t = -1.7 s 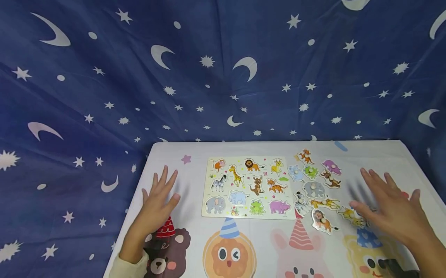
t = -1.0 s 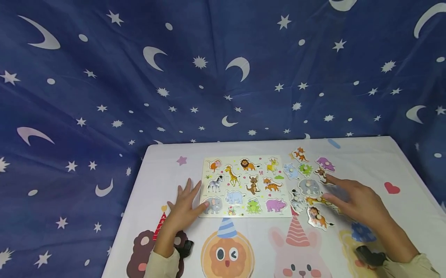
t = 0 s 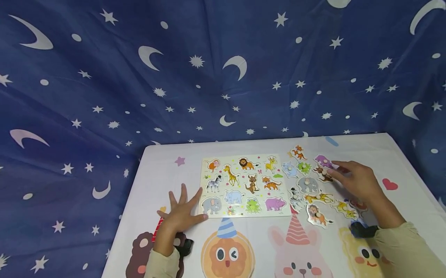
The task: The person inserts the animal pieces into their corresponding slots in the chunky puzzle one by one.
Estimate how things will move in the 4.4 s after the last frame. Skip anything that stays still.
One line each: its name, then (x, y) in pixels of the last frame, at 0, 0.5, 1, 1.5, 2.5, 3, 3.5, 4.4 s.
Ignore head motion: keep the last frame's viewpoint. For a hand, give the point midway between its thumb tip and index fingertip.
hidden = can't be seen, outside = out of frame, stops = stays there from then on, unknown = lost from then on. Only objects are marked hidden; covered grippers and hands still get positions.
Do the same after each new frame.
orange monkey puzzle piece: (358, 204) (358, 204) (359, 203) (358, 199) (353, 192) (354, 191) (339, 183) (281, 175)
right hand: (329, 167) (346, 181) (354, 200) (356, 200) (355, 192) (355, 189) (340, 183) (283, 174)

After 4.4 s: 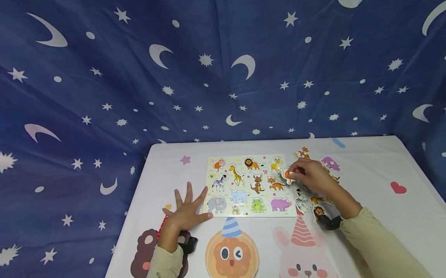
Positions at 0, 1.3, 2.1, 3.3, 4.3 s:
orange monkey puzzle piece: (287, 175) (232, 166) (218, 163) stops
right hand: (288, 175) (232, 166) (217, 163) (217, 165) (238, 159)

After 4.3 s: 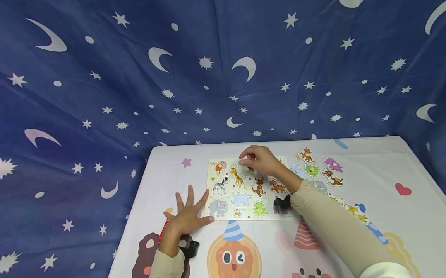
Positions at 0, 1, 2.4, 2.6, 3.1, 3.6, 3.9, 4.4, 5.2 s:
yellow giraffe puzzle piece: (337, 200) (337, 200) (326, 203) (327, 202) (327, 197) (317, 194) (300, 189) (271, 180) (244, 175)
right hand: (239, 161) (307, 182) (324, 202) (325, 202) (326, 198) (316, 193) (300, 189) (270, 179) (243, 173)

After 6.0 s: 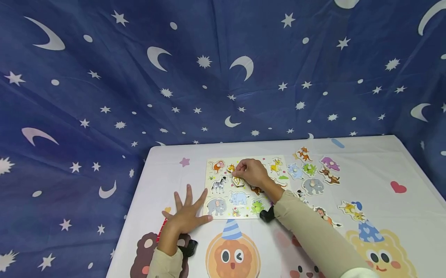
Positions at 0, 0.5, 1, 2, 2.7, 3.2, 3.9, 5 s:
right hand: (234, 174) (235, 175) (234, 175) (246, 170) (300, 178) (314, 206) (319, 218) (322, 220)

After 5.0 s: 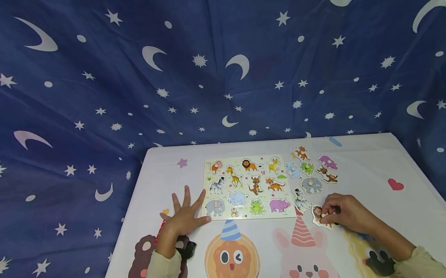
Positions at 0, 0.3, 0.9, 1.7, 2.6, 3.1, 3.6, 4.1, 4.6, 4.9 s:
lion puzzle piece: (322, 216) (320, 214) (293, 190) (261, 170) (249, 165) stops
right hand: (321, 219) (319, 215) (292, 192) (259, 171) (248, 165) (248, 166) (249, 166) (248, 166) (249, 164) (255, 160)

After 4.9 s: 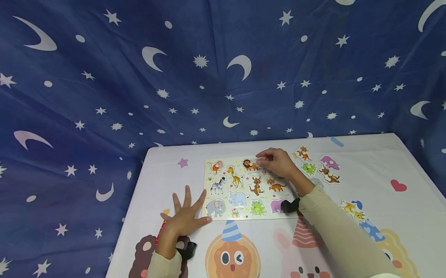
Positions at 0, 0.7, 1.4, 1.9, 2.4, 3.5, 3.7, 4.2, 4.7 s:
yellow antelope puzzle piece: (352, 209) (352, 209) (352, 209) (351, 210) (351, 210) (346, 204) (342, 202) (318, 191) (294, 177)
right hand: (256, 160) (298, 167) (340, 198) (348, 210) (349, 211) (343, 203) (339, 200) (318, 191) (293, 176)

